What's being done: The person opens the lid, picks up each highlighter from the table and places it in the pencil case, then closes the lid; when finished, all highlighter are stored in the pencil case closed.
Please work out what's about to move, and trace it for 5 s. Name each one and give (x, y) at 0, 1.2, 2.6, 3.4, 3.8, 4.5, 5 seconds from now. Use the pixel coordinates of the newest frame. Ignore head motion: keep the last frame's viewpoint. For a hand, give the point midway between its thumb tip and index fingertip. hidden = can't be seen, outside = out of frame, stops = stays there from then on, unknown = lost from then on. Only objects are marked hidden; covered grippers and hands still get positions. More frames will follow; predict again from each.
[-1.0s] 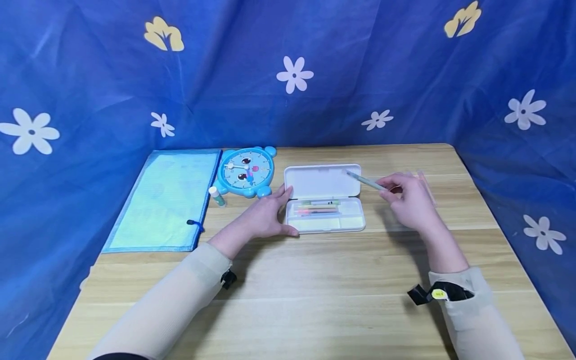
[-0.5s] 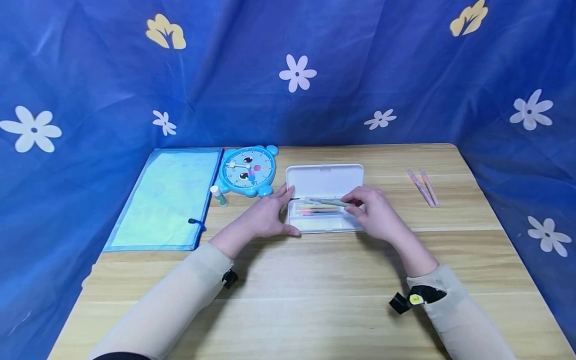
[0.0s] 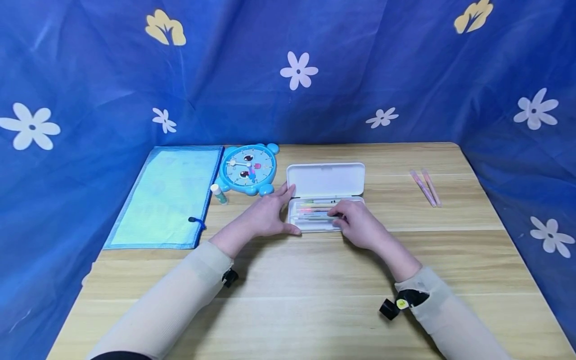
purple highlighter with pink cap: (423, 188) (423, 188) (417, 187) (383, 177) (345, 190) (313, 221) (314, 223)
right hand: (316, 219) (318, 222) (412, 196) (376, 184) (342, 196) (313, 221) (313, 224)

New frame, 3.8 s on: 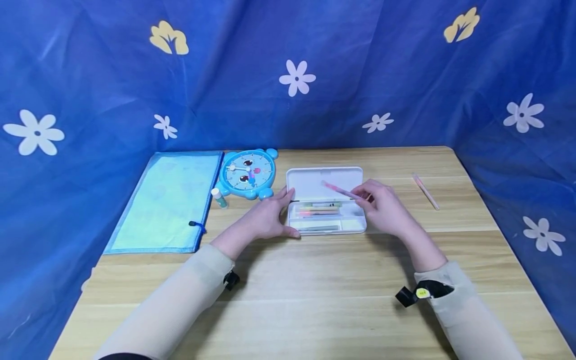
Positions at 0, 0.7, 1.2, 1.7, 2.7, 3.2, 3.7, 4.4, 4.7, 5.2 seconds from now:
purple highlighter with pink cap: (343, 192) (313, 223) stops
peach highlighter with pink cap: (426, 192) (426, 192) (426, 192) (426, 192) (425, 191) (425, 191) (412, 185) (361, 189) (340, 201) (319, 215)
right hand: (340, 198) (312, 223) (313, 227) (314, 223) (395, 189) (416, 199) (408, 193) (355, 194) (333, 205) (311, 218)

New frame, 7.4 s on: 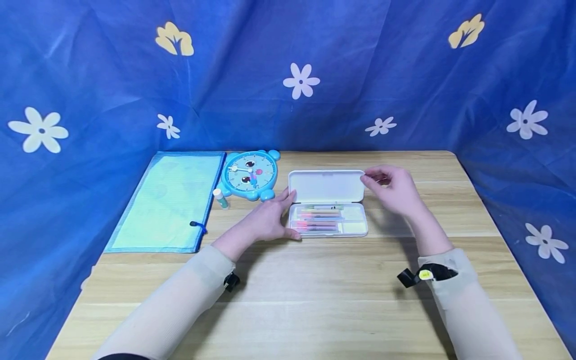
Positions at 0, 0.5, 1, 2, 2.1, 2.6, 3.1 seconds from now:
left hand: (283, 213) (283, 213) (283, 213) (280, 208) (281, 209) (279, 198) unknown

